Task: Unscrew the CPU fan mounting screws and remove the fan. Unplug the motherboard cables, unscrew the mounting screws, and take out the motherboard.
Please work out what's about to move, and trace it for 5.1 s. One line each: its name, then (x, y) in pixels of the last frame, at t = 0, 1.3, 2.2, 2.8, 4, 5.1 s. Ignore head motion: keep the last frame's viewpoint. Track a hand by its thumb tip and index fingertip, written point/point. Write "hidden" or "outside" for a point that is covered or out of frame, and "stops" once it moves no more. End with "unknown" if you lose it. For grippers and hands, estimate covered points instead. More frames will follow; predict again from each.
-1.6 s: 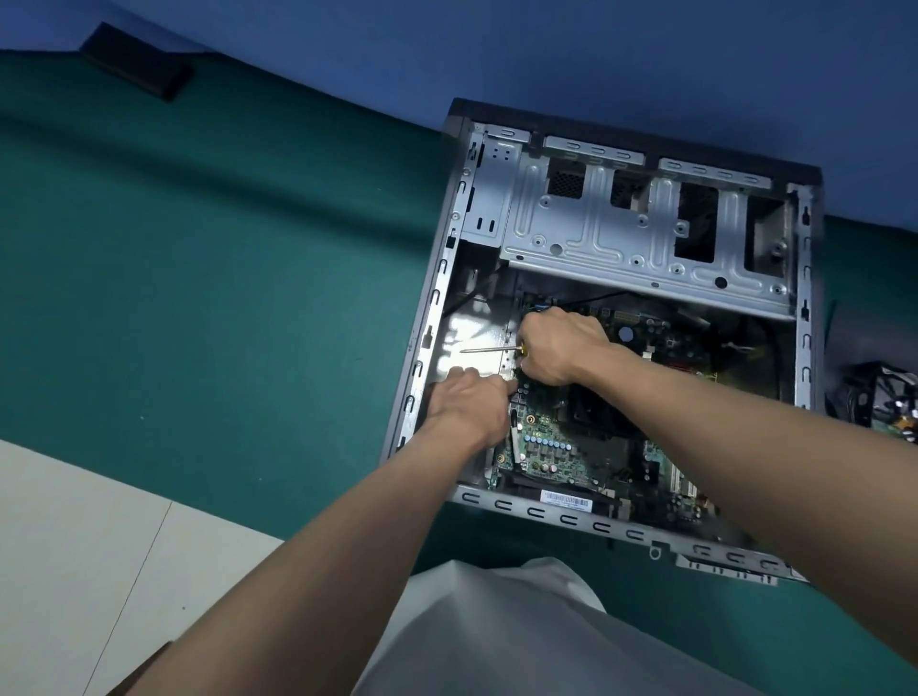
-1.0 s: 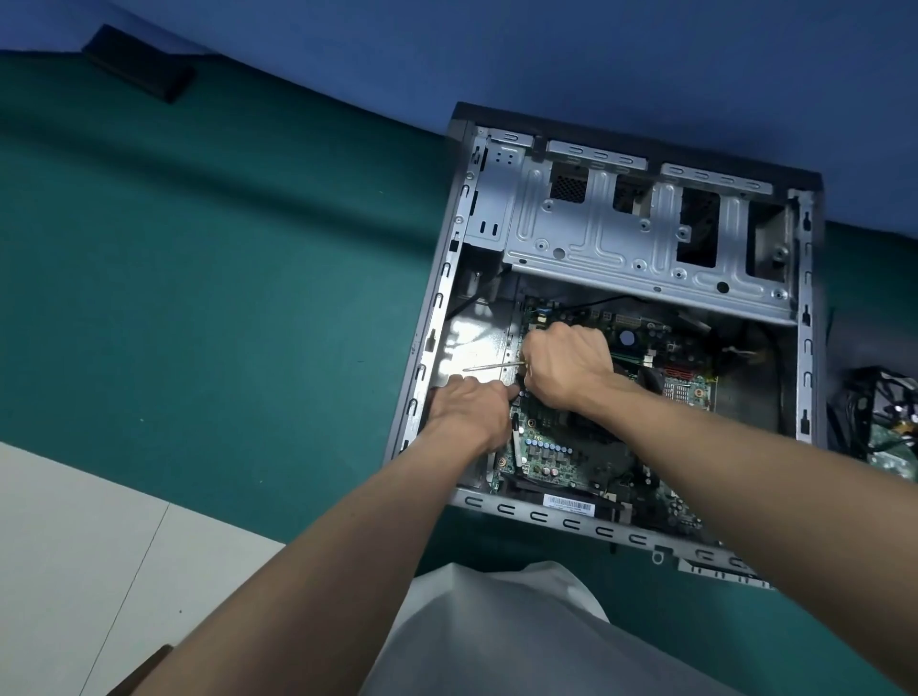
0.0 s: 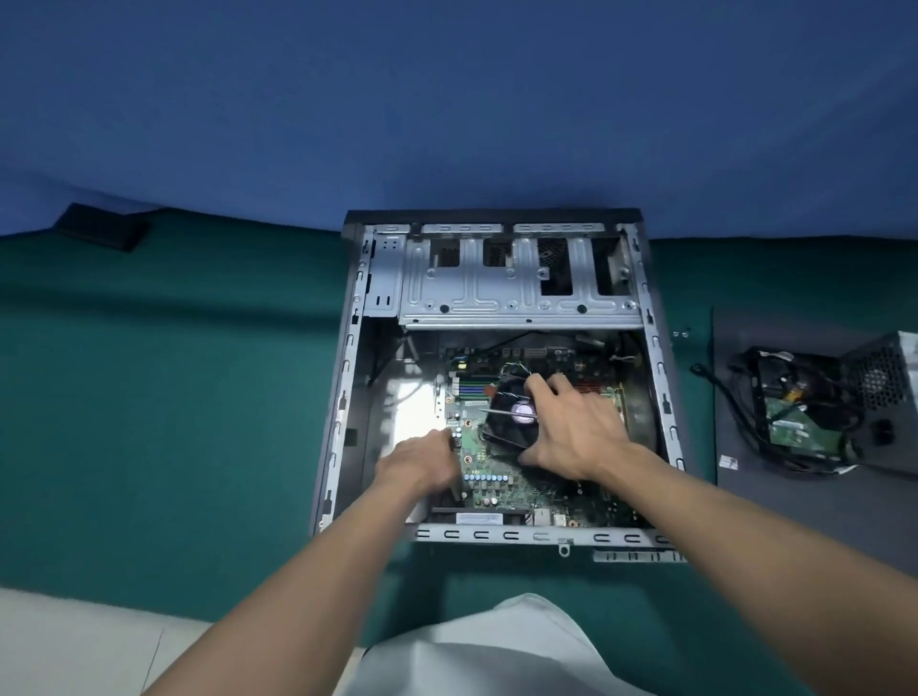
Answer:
yellow-handled screwdriver: (528, 416) (787, 451) (712, 451) (669, 436) hidden hidden
black CPU fan with purple label: (521, 413) (763, 450) (782, 454) stops
green RAM stick: (472, 395) (472, 395) (472, 395) (472, 395) (505, 394) (571, 309)
left hand: (444, 468)/(455, 441) (684, 381)/(599, 304) (685, 383)/(601, 304) (684, 384)/(602, 303) (446, 372)/(448, 379) (510, 402)/(490, 358)
right hand: (520, 461)/(535, 390) (724, 475)/(784, 451) (699, 473)/(686, 468) (681, 464)/(675, 438) (568, 375)/(562, 379) (603, 341)/(601, 327)

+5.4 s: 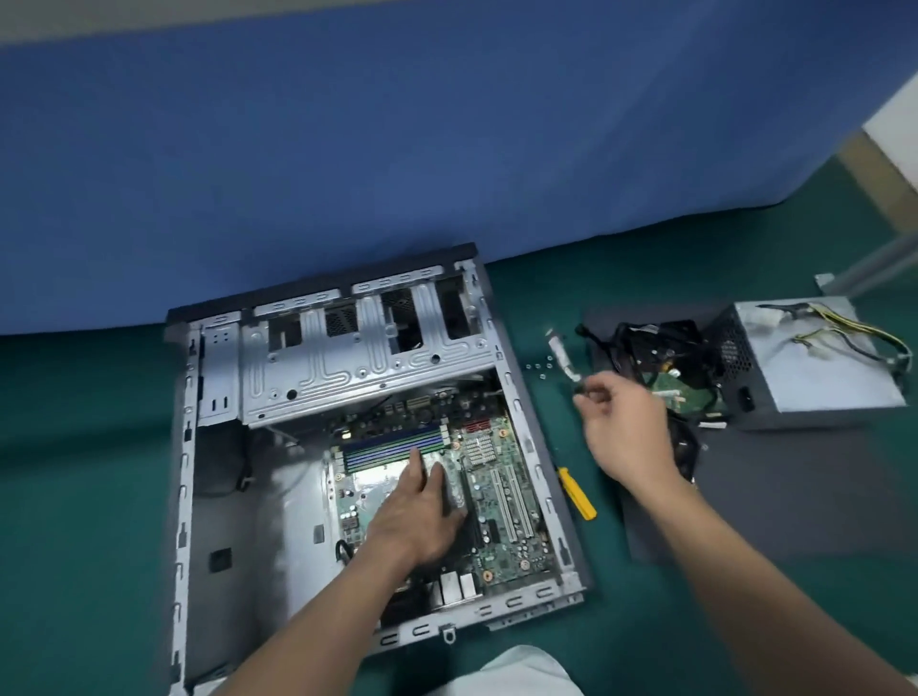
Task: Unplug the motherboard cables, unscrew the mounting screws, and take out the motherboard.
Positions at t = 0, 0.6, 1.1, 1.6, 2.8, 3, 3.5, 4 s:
green RAM stick: (568, 364) (546, 426) hidden hidden hidden hidden hidden hidden
black cable with orange connector: hidden hidden hidden (534, 462) (527, 462) (525, 465) (507, 469) (490, 473)
left hand: (466, 507)/(438, 452) (457, 513)/(444, 454) (473, 522)/(452, 460) (527, 535)/(527, 523) (527, 510)/(529, 532) (513, 503)/(521, 518) (393, 469)/(404, 452) (392, 498)/(411, 450)
right hand: (580, 397)/(579, 391) (576, 436)/(564, 424) (519, 412)/(524, 399) (545, 464)/(537, 496) (541, 460)/(544, 494) (543, 461)/(544, 497) (539, 460)/(539, 500) (534, 450)/(536, 485)

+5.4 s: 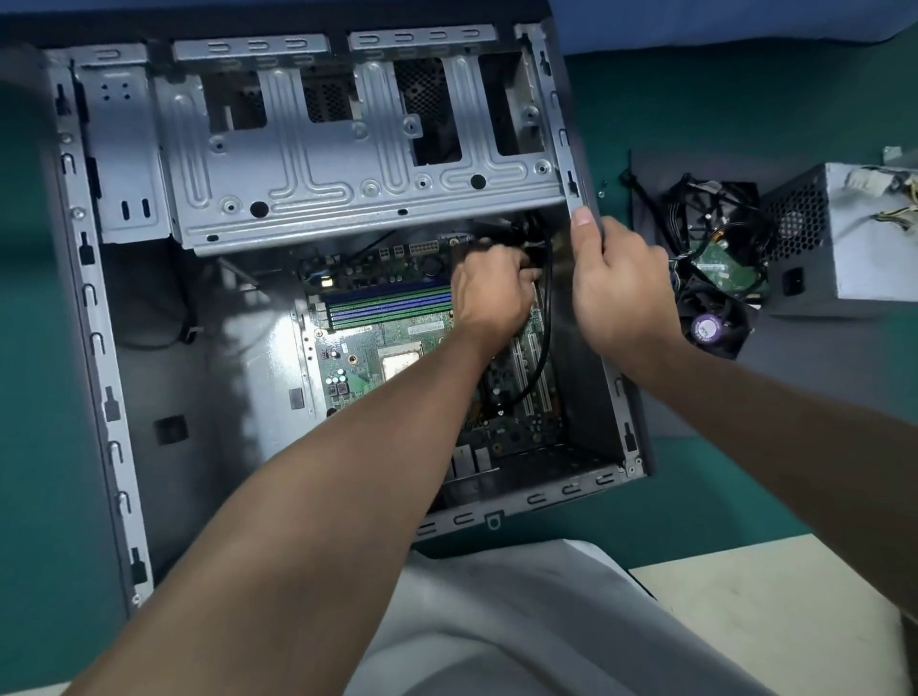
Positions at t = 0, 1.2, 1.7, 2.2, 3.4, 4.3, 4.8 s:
black cable with yellow connector: (528, 250) (490, 240) (493, 292) hidden hidden hidden (458, 261)
left hand: (522, 266)/(527, 282) (471, 255)/(463, 266) (423, 297)/(425, 261) (495, 300)/(495, 292) (551, 202)/(540, 230) (519, 225)/(521, 234) (493, 332)/(492, 330)

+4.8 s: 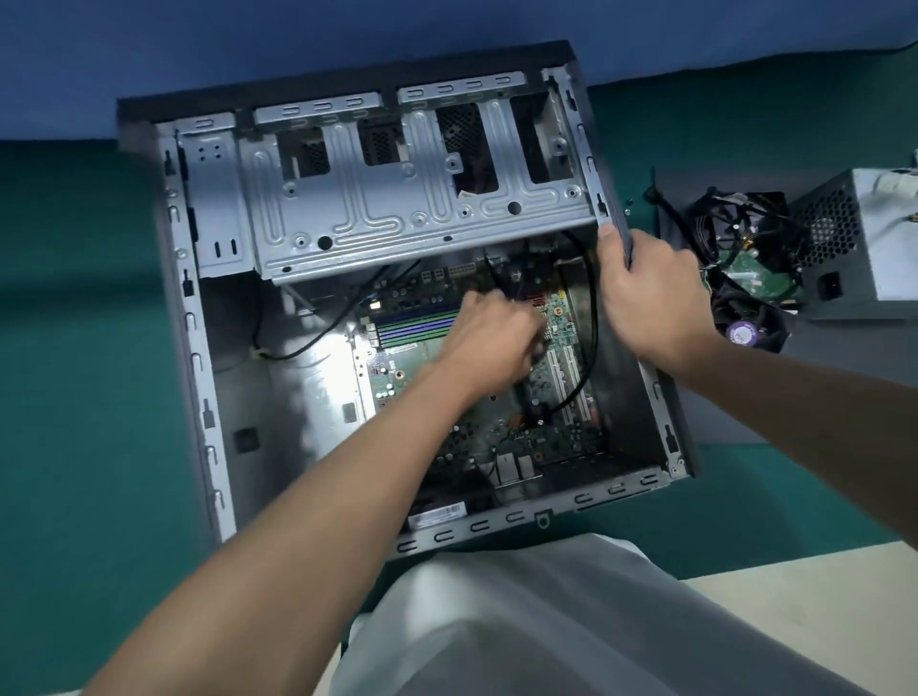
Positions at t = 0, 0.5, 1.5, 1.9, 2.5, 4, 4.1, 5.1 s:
black cable with yellow connector: (496, 280) (536, 306) hidden hidden hidden (527, 313) stops
short black cable with white plug: hidden hidden hidden hidden hidden (413, 431) (426, 403) hidden
left hand: (530, 345)/(530, 343) (499, 365)/(524, 318) (409, 417)/(405, 351) (401, 409)/(404, 350) (397, 406)/(407, 352) (300, 431)/(286, 434) (301, 434)/(293, 436) (423, 417)/(409, 424)
right hand: (606, 219)/(616, 277) (611, 218)/(622, 259) (371, 299)/(374, 297) (362, 305)/(368, 306) (372, 302)/(374, 297) (396, 413)/(419, 416) (412, 396)/(433, 400) (534, 412)/(541, 433)

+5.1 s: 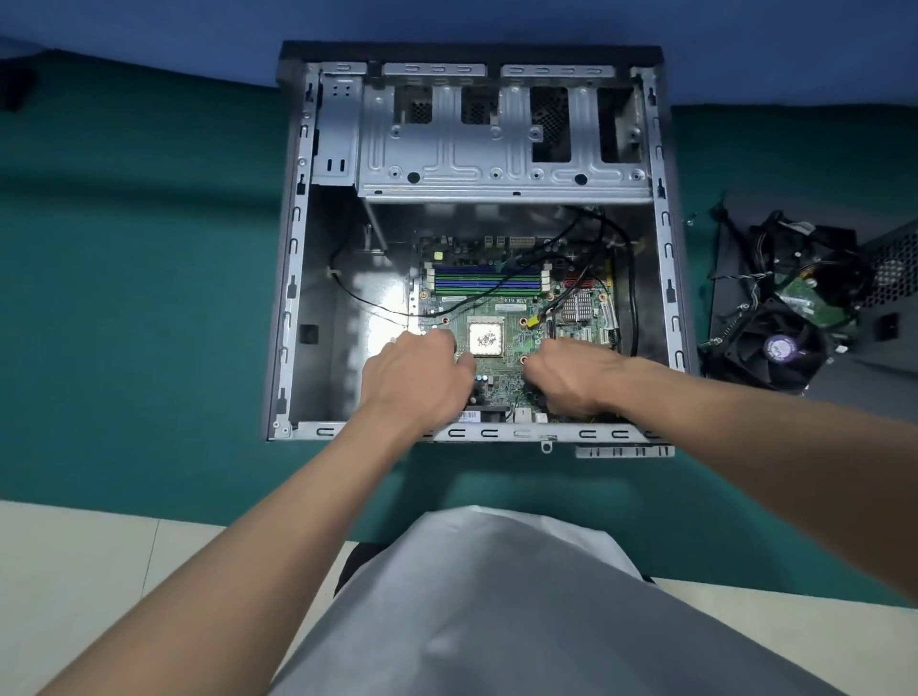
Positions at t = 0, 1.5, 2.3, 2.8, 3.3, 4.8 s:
yellow-handled screwdriver: hidden hidden (666, 337) (672, 335) (723, 394) hidden
green RAM stick: hidden hidden (707, 308) (707, 308) (632, 250) hidden
left hand: (459, 345)/(445, 354) (618, 338)/(589, 301) (711, 361)/(691, 294) (710, 363)/(693, 292) (574, 315)/(570, 264) (335, 276)/(297, 173)
right hand: (559, 376)/(561, 394) (636, 288)/(623, 279) (671, 386)/(656, 378) (672, 370)/(662, 373) (635, 242)/(638, 249) (444, 227)/(457, 253)

